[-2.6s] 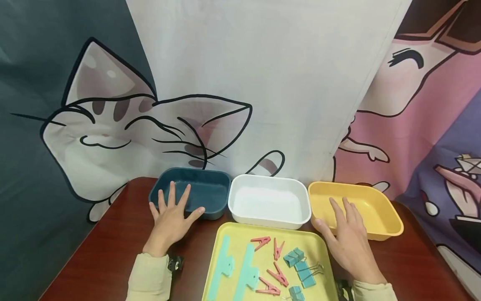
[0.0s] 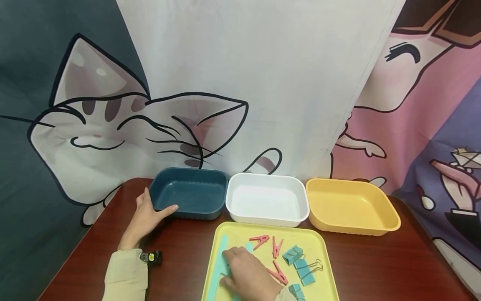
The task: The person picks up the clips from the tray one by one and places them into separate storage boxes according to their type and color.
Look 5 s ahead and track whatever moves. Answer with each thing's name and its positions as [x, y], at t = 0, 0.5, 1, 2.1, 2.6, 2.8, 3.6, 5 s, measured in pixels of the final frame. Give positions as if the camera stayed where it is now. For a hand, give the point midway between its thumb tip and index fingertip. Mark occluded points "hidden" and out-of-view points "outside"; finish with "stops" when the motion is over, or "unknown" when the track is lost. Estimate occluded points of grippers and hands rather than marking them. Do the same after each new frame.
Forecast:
long mint-green bag clip: [219, 267] [219, 266] [220, 265] [212, 254] [210, 244] [209, 238] [208, 221] [208, 199]
right hand: [221, 270] [222, 269] [222, 269] [216, 254] [213, 244] [212, 238] [210, 222] [209, 200]

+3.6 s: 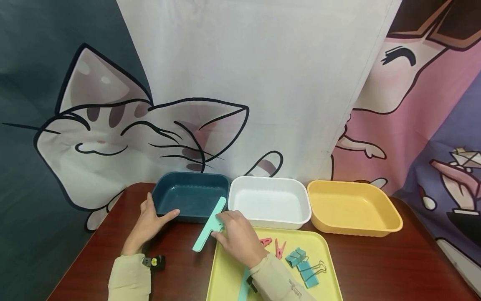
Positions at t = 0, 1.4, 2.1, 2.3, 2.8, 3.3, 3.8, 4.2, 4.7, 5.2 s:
long mint-green bag clip: [211, 224] [210, 202] [208, 195] [209, 195] [207, 197] [207, 200] [206, 203] stops
right hand: [213, 225] [211, 203] [209, 195] [209, 196] [208, 200] [208, 204] [209, 207] [210, 205] stops

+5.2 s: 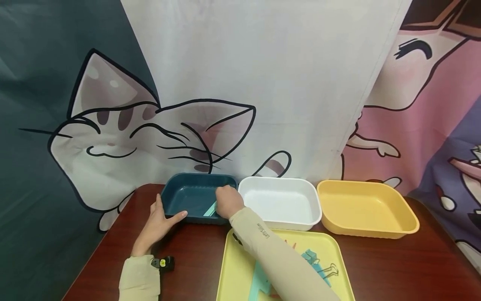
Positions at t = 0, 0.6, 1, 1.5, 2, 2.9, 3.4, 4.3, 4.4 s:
right hand: [218, 203] [216, 201] [219, 205] [225, 215] [234, 227] [249, 257] [255, 273] [260, 282] [260, 283]

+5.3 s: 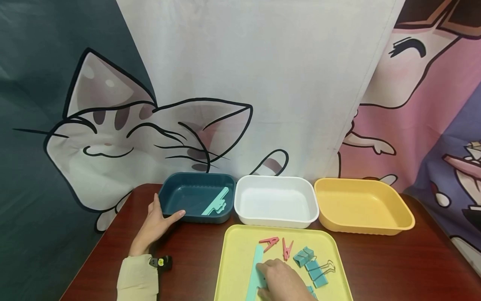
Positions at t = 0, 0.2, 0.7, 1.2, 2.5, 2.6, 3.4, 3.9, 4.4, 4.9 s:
long mint-green bag clip: [256, 277] [256, 277] [256, 274] [254, 270] [239, 257] [238, 256] [227, 245] [222, 239] [216, 231] [214, 224]
right hand: [258, 284] [259, 284] [258, 277] [256, 272] [242, 257] [240, 256] [231, 246] [226, 238] [219, 231] [217, 223]

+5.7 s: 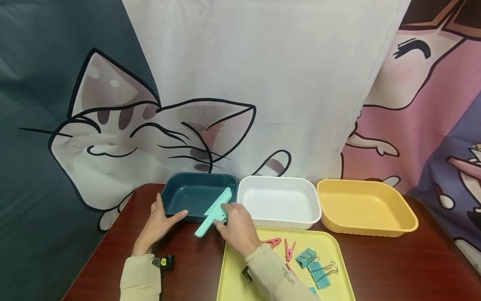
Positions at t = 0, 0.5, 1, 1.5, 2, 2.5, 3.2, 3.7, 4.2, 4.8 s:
long mint-green bag clip: [214, 212] [210, 208] [210, 202] [208, 200] [209, 196] [210, 195] [206, 195] [204, 197] stops
right hand: [218, 214] [213, 208] [212, 203] [210, 200] [210, 197] [211, 196] [207, 199] [205, 201] [204, 204] [202, 205]

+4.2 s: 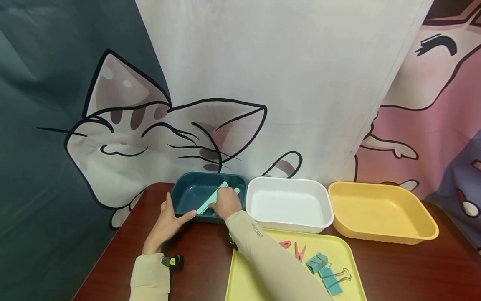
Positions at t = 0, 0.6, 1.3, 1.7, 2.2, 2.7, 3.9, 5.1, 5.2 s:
left hand: [179, 204] [179, 204] [179, 204] [179, 204] [179, 204] [179, 201] [204, 194] [238, 196] [241, 197]
right hand: [213, 204] [211, 205] [210, 206] [212, 199] [216, 193] [222, 192] [247, 207] [274, 234] [275, 236]

